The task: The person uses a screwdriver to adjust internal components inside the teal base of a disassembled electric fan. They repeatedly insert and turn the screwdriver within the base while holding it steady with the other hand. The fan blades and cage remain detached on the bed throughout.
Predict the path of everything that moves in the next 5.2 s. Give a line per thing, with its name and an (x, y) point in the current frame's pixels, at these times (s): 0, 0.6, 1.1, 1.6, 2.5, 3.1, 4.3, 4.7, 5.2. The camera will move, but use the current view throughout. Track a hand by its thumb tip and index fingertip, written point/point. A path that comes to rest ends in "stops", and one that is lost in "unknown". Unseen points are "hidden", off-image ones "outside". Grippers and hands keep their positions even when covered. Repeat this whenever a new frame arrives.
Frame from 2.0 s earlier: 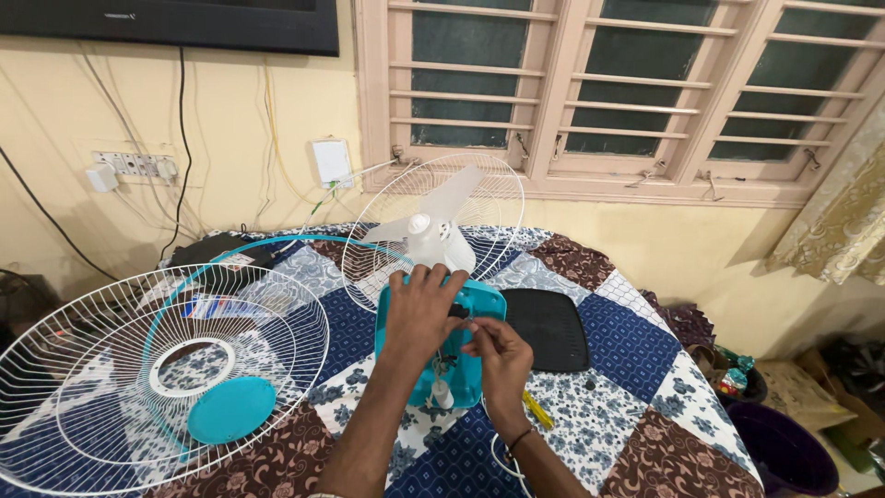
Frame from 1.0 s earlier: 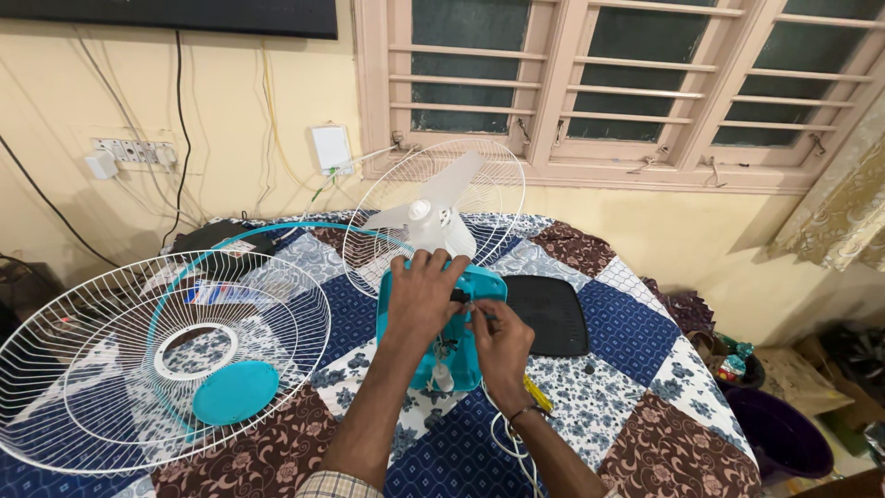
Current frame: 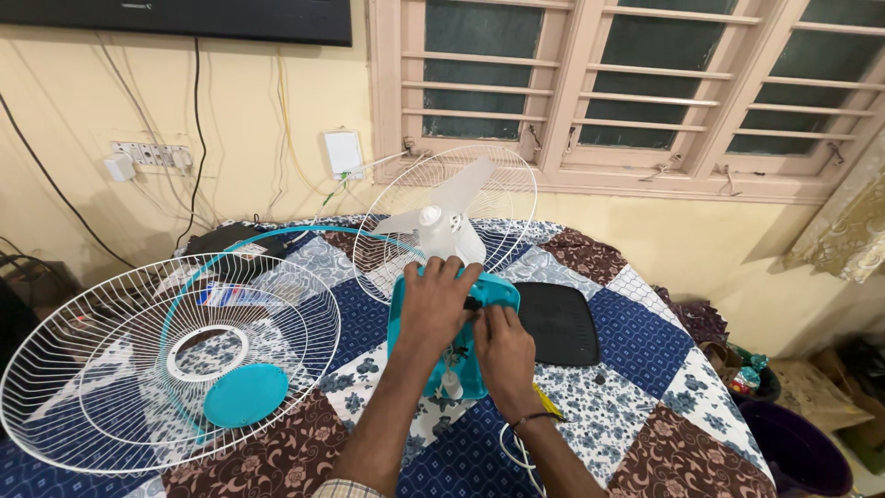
left hand: (474, 314)/(476, 267) (478, 317)/(474, 269) (472, 314)/(475, 267) (475, 314)/(475, 266) (475, 319)/(475, 266) (473, 319)/(478, 266) (475, 322)/(478, 266) (479, 330)/(481, 267) (500, 319)/(478, 264)
right hand: (479, 314)/(486, 319) (483, 316)/(493, 309) (479, 313)/(490, 317) (479, 314)/(489, 323) (484, 316)/(485, 314) (489, 322)/(484, 313) (566, 341)/(579, 324) (550, 379)/(557, 366) (539, 392)/(546, 371)

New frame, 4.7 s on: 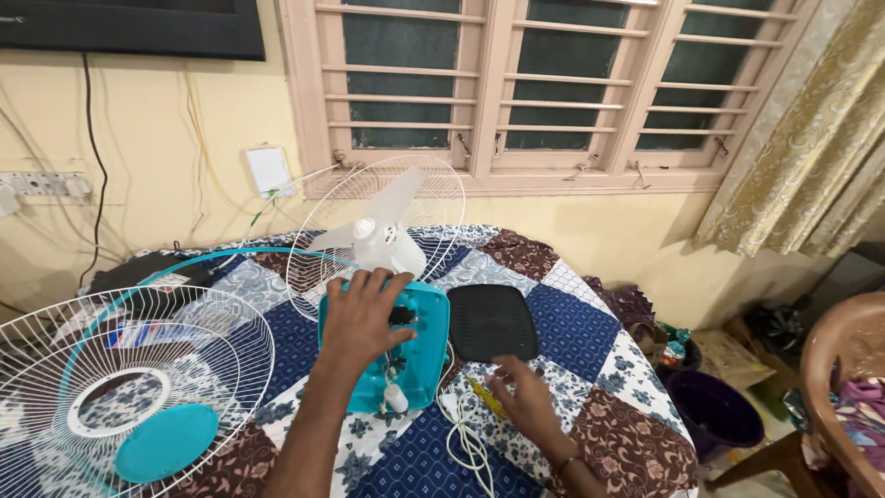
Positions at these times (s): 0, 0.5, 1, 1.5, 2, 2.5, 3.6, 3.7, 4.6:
yellow-handled screwdriver: (485, 396) (476, 390) (485, 379) (497, 367) (483, 376) (470, 346) (433, 351) stops
left hand: (412, 339)/(408, 276) (430, 326)/(405, 274) (412, 337)/(405, 276) (406, 329)/(406, 273) stops
right hand: (489, 379)/(495, 366) (480, 393)/(486, 371) (489, 390)/(489, 384) (496, 377)/(499, 365) (480, 380)/(484, 368) (471, 353)/(472, 354) (439, 363)/(433, 333) (438, 360)/(432, 332) (442, 355)/(443, 343)

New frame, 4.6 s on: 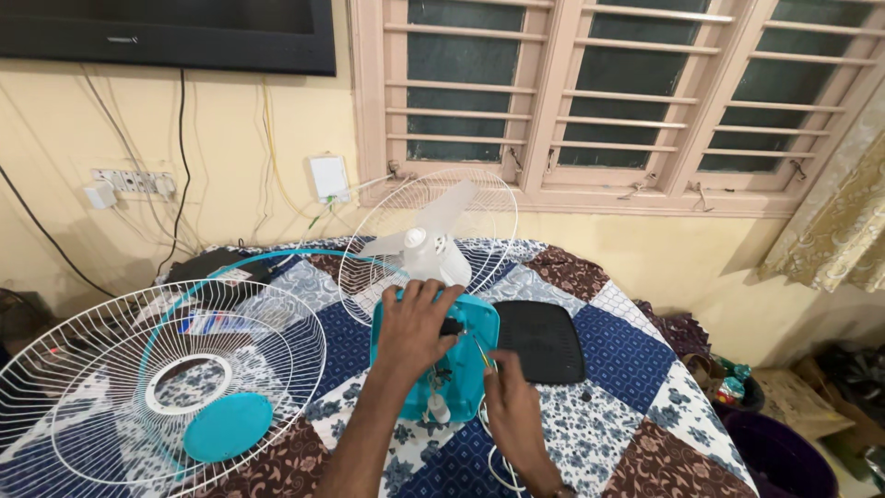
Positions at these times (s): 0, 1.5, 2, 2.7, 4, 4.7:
left hand: (457, 343)/(460, 287) (460, 343)/(459, 288) (462, 343)/(460, 288) (463, 345)/(459, 288) (441, 354)/(430, 307) (441, 365)/(426, 336)
right hand: (492, 373)/(492, 361) (484, 377)/(486, 362) (499, 369)/(487, 365) (498, 380)/(503, 366) (494, 373)/(497, 379) (510, 377)/(511, 365)

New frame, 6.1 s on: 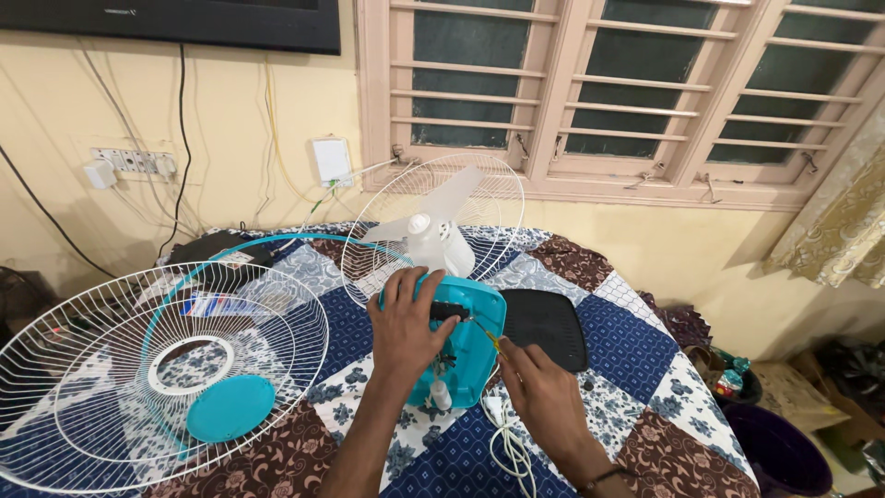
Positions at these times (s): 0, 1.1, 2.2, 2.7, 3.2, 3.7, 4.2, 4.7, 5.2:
yellow-handled screwdriver: (496, 343) (492, 344) (499, 345) (501, 348) (501, 347) (496, 345) (496, 344) (494, 344) (512, 354)
right hand: (500, 364)/(502, 340) (491, 353)/(495, 349) (502, 368)/(505, 343) (505, 367)/(506, 342) (503, 368)/(505, 344) (500, 367)/(500, 342) (500, 363)/(501, 342) (494, 350)/(499, 347) (523, 360)/(513, 362)

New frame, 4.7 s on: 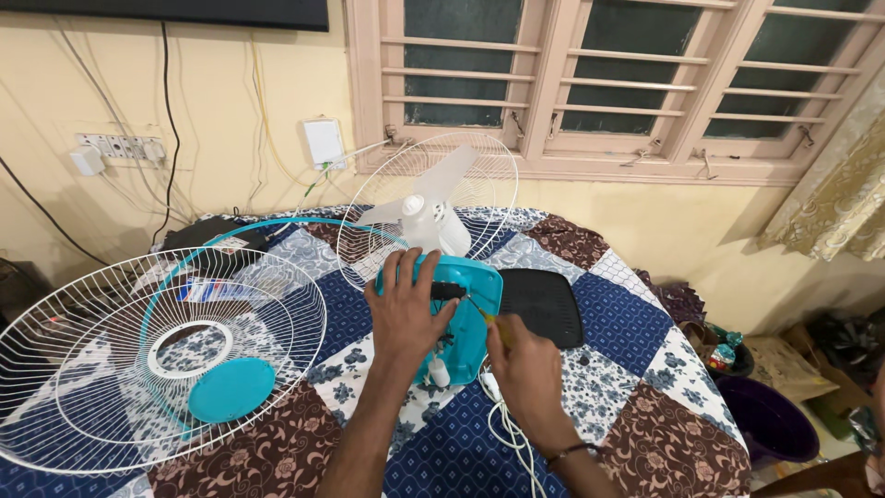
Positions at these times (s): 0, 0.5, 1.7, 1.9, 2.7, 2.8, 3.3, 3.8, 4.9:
yellow-handled screwdriver: (491, 321) (509, 331) (506, 322) (504, 324) (495, 319) (496, 320) (488, 319) (492, 331) (493, 323)
right hand: (491, 327)/(496, 324) (520, 337)/(510, 339) (511, 340)/(512, 319) (512, 343)/(510, 321) (500, 339)/(503, 318) (499, 338)/(502, 317) (488, 329)/(494, 325) (502, 337)/(489, 341) (498, 343)/(500, 321)

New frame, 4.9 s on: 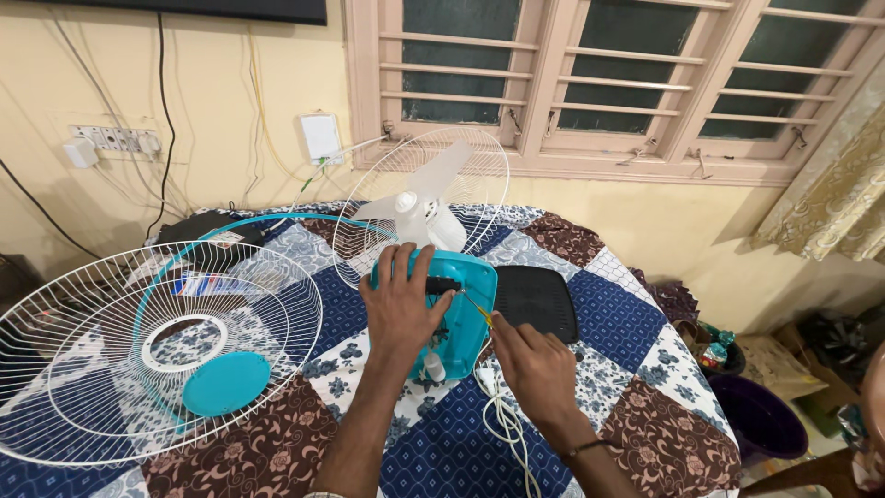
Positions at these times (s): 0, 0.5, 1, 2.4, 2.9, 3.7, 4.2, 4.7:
right hand: (493, 338)/(495, 315) (492, 335)/(492, 310) (483, 323)/(488, 320) (494, 338)/(495, 311) (492, 330)/(494, 307) (509, 330)/(495, 334) (501, 336)/(504, 310) (497, 336)/(500, 312)

